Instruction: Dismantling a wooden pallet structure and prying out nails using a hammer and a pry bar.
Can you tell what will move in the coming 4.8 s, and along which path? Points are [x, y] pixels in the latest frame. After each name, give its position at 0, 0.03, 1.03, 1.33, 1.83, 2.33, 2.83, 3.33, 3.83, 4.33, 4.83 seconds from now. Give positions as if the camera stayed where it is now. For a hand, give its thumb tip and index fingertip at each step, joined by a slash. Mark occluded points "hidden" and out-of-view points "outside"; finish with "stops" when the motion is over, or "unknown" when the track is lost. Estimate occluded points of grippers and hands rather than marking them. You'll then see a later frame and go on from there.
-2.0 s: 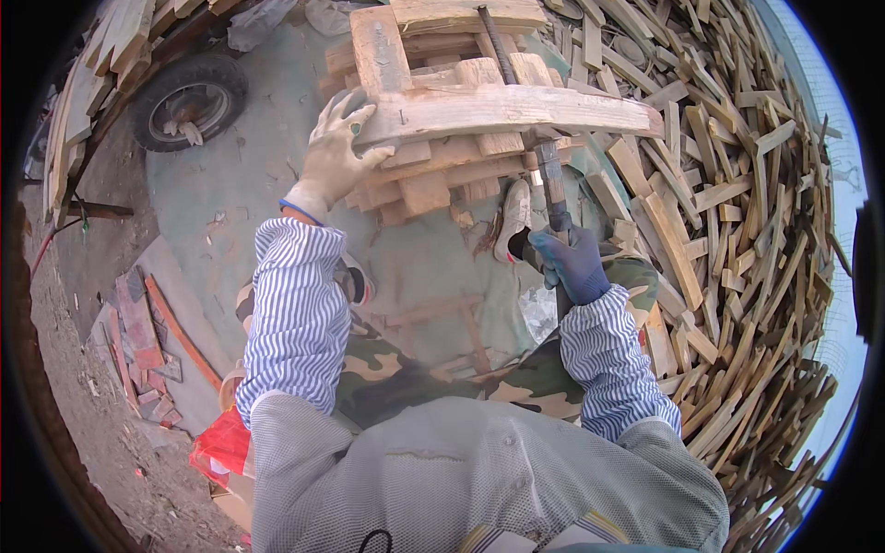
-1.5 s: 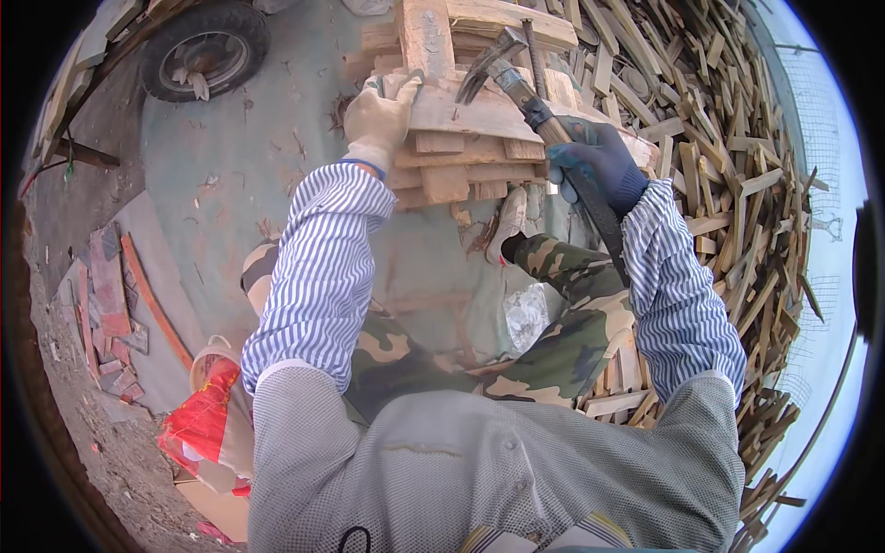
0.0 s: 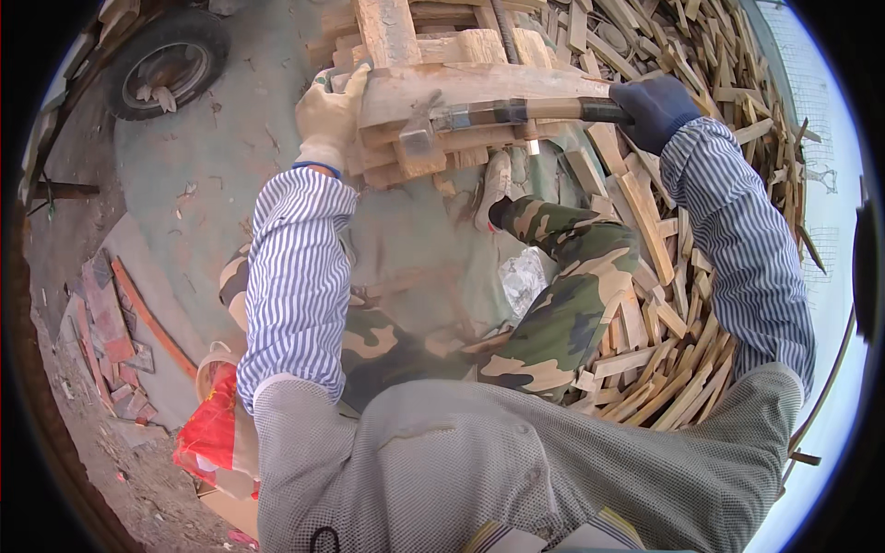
claw hammer: [514, 112] [514, 108] [616, 250] [623, 260] [616, 257] [623, 275] [539, 319] [561, 288] [565, 289] [561, 290] [555, 297]
long pale wooden plank: [487, 88] [489, 86] [506, 78] [511, 88] [491, 51] outside stops
wooden plank with bent nails: hidden hidden hidden hidden hidden [603, 282] [603, 282] [603, 282] [603, 282] [605, 286] [647, 95]
left hand: [371, 72]/[343, 70] [369, 74]/[341, 73] [371, 136]/[377, 99] [465, 190]/[453, 179] [498, 231]/[489, 194] outside [547, 154]/[536, 143] [602, 201]/[605, 187] [593, 220]/[600, 209] [615, 217]/[617, 213] [571, 57]/[571, 37]
right hand: [625, 125]/[624, 116] [623, 114]/[622, 106] [588, 328]/[589, 325] [581, 319]/[580, 314] [579, 311]/[577, 307] [589, 316]/[581, 315] [525, 334]/[524, 339] [565, 297]/[565, 295] [569, 300]/[569, 300] [565, 299]/[565, 300] [561, 300]/[563, 301]

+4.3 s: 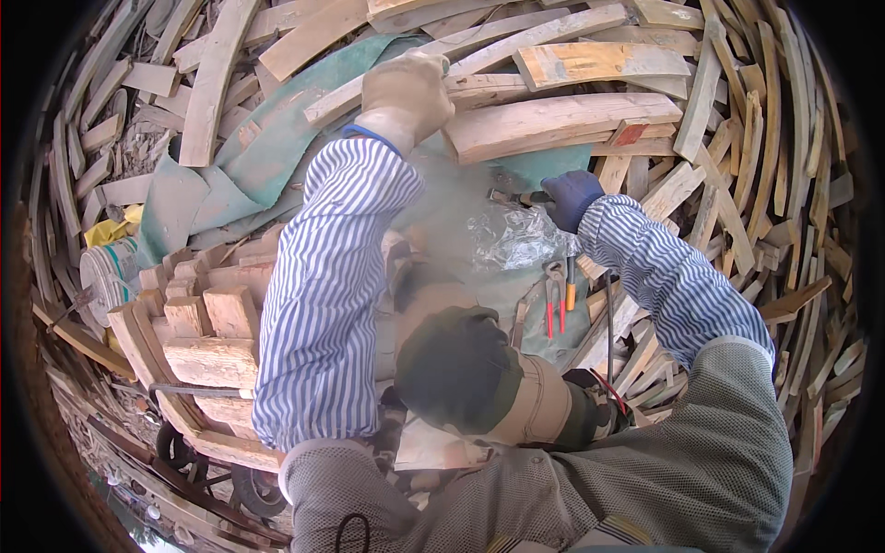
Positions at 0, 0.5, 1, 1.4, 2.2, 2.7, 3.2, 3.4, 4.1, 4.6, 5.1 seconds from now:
claw hammer: [532, 199] [541, 200] [562, 221] [601, 263] [308, 526] [346, 418] [317, 403] [284, 388] [216, 320] [243, 431] [308, 509]
wooden plank with bent nails: [560, 122] [174, 463] [238, 399] [236, 407] [243, 427] [244, 426] [247, 433] [247, 438] [244, 432] [270, 523] outside
left hand: [423, 94]/[420, 73] [226, 503]/[204, 492] [299, 464]/[274, 461] [293, 453]/[266, 457] [291, 452]/[266, 450] [291, 451]/[263, 446] [289, 451]/[260, 448] [288, 452]/[260, 449] [281, 449]/[259, 443] [279, 522]/[265, 519] outside
right hand: [547, 206]/[550, 195] [549, 200]/[554, 186] [570, 259]/[571, 244] [599, 337]/[590, 315] [323, 522]/[316, 509] [374, 430]/[375, 414] [350, 418]/[341, 394] [318, 397]/[304, 378] [248, 322]/[246, 306] [264, 434]/[242, 428] [335, 509]/[315, 500]

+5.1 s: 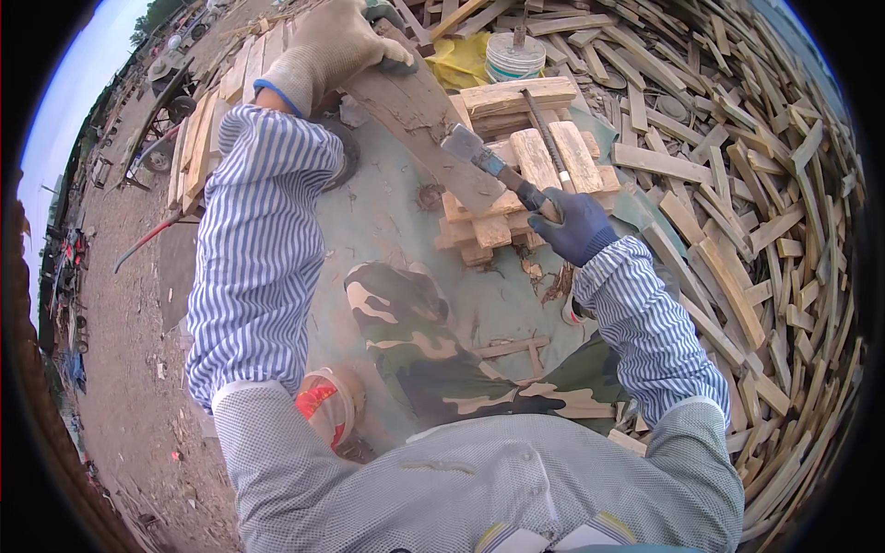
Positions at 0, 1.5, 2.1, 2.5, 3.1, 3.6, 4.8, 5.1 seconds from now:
claw hammer: [528, 194] [597, 206] [608, 255] [573, 251] [615, 253] [561, 210] [568, 209] [586, 199]
wooden plank with bent nails: [422, 118] [455, 170] [465, 171] [447, 151] [447, 170] [440, 176] stops
left hand: [394, 53]/[381, 29] [403, 159]/[445, 88] [450, 128]/[450, 77] [407, 93]/[386, 80] [350, 152]/[348, 145] [351, 176]/[350, 164] stops
right hand: [530, 218]/[538, 204] [582, 252]/[578, 237] [596, 269]/[588, 271] [560, 262]/[555, 268] [602, 269]/[598, 275] [558, 216]/[569, 221] [560, 218]/[563, 230] [579, 216]/[589, 223]

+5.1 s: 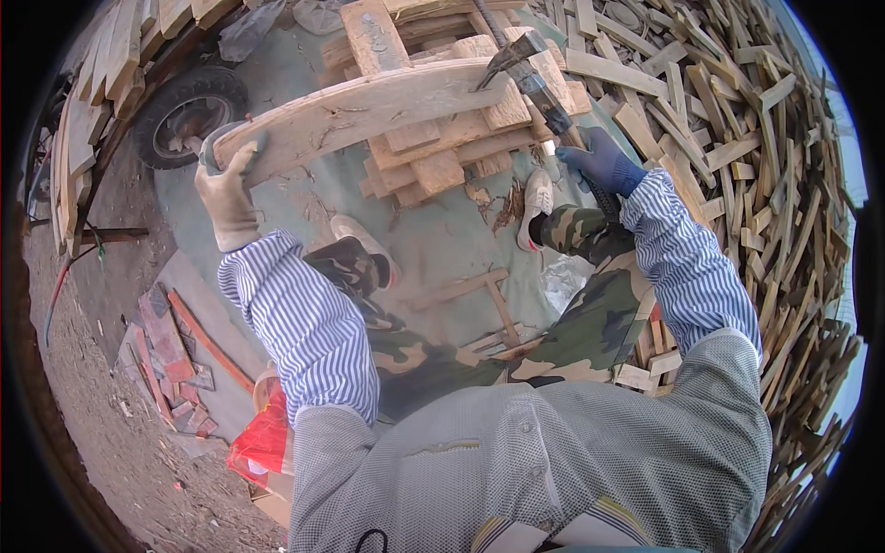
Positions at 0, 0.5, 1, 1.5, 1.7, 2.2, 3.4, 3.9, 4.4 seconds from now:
claw hammer: [564, 130] [536, 163] [560, 129] [460, 165] [468, 171] [497, 194] [562, 146] [587, 223] [537, 235]
wooden plank with bent nails: [359, 108] [359, 105] [362, 108] [359, 112] [379, 101] [369, 101] [432, 92] [441, 77] [451, 64]
left hand: [248, 143]/[241, 125] [242, 141]/[227, 120] [250, 140]/[236, 120] [258, 146]/[240, 127] [267, 138]/[252, 124] [260, 139]/[257, 131] [331, 130]/[321, 119] [231, 120]/[231, 110] [297, 379]/[300, 375]
right hand: [559, 152]/[566, 158] [515, 186]/[522, 191] [559, 160]/[567, 165] [427, 160]/[426, 165] [442, 188]/[445, 186] [483, 202]/[477, 199] [549, 135]/[535, 142] [584, 232]/[579, 227] [507, 227]/[512, 215]

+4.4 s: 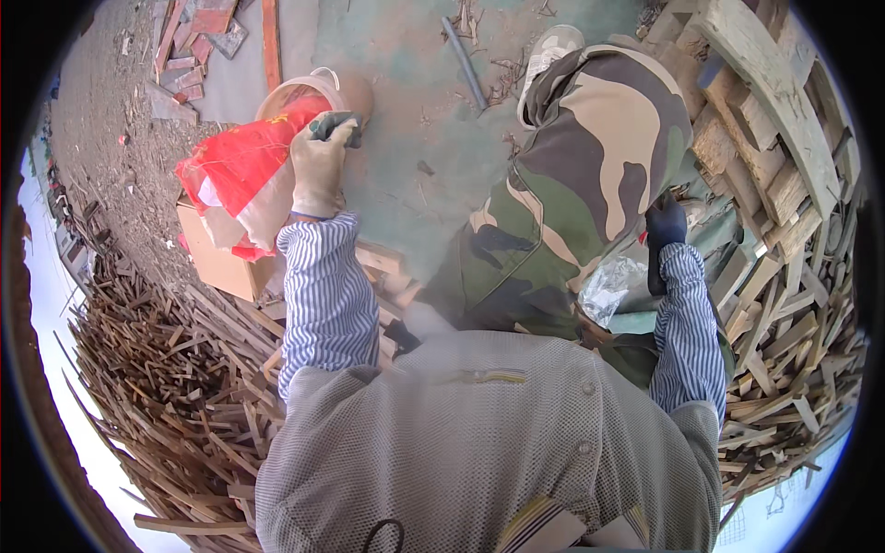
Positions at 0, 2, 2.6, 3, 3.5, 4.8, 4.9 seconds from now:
claw hammer: [658, 242] [621, 191] stops
wooden plank with bent nails: [772, 97] [743, 38] [710, 62] [717, 80] [710, 75] [698, 75] [691, 58]
gray metal pipe: [463, 64] [742, 259] [809, 174] [803, 131] [781, 83] [767, 68] [775, 62]
left hand: [359, 116]/[364, 113] [762, 62]/[750, 18] outside [733, 3]/outside [742, 30]/[722, 5] [741, 30]/[718, 17] [729, 17]/[703, 5]
right hand: [651, 208]/[660, 203] [775, 347]/[781, 325] [849, 254]/[848, 235] unknown

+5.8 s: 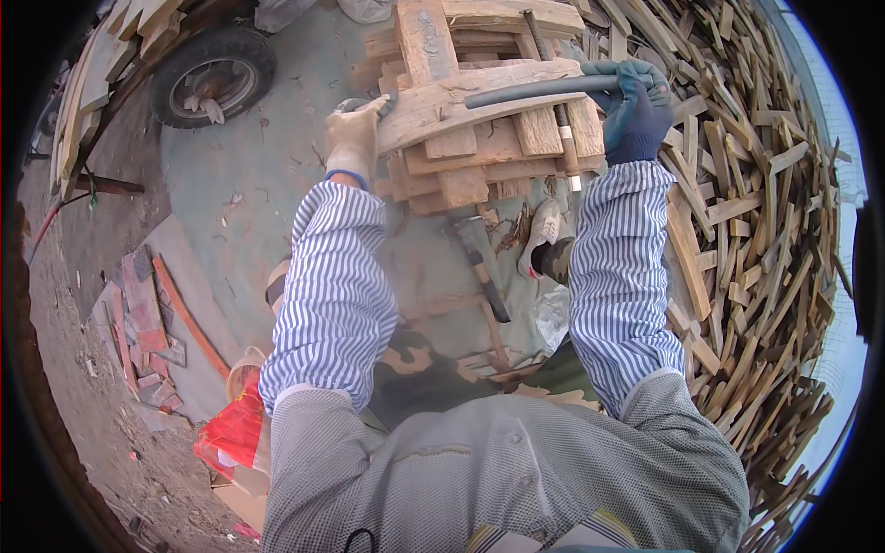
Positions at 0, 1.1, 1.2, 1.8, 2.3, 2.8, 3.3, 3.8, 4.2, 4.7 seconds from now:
gray metal pipe: [550, 88] [527, 102] [526, 108] [528, 112] [521, 68] [534, 107] [513, 65] [527, 108] [493, 66] [482, 54]
left hand: [388, 97]/[377, 106] [374, 108]/[372, 109] [373, 109]/[370, 111] [376, 106]/[376, 108] [373, 102]/[373, 107] [385, 101]/[380, 105] [381, 104]/[375, 109] [388, 102]/[380, 107] [392, 100]/[382, 106] [399, 97]/[390, 100]
right hand: [619, 68]/[619, 66] [588, 90]/[578, 90] [584, 99]/[575, 99] [582, 105]/[573, 109] [562, 37]/[568, 48] [586, 108]/[586, 117] [557, 22]/[567, 43] [586, 103]/[577, 111] [512, 20]/[529, 38] outside/[519, 13]

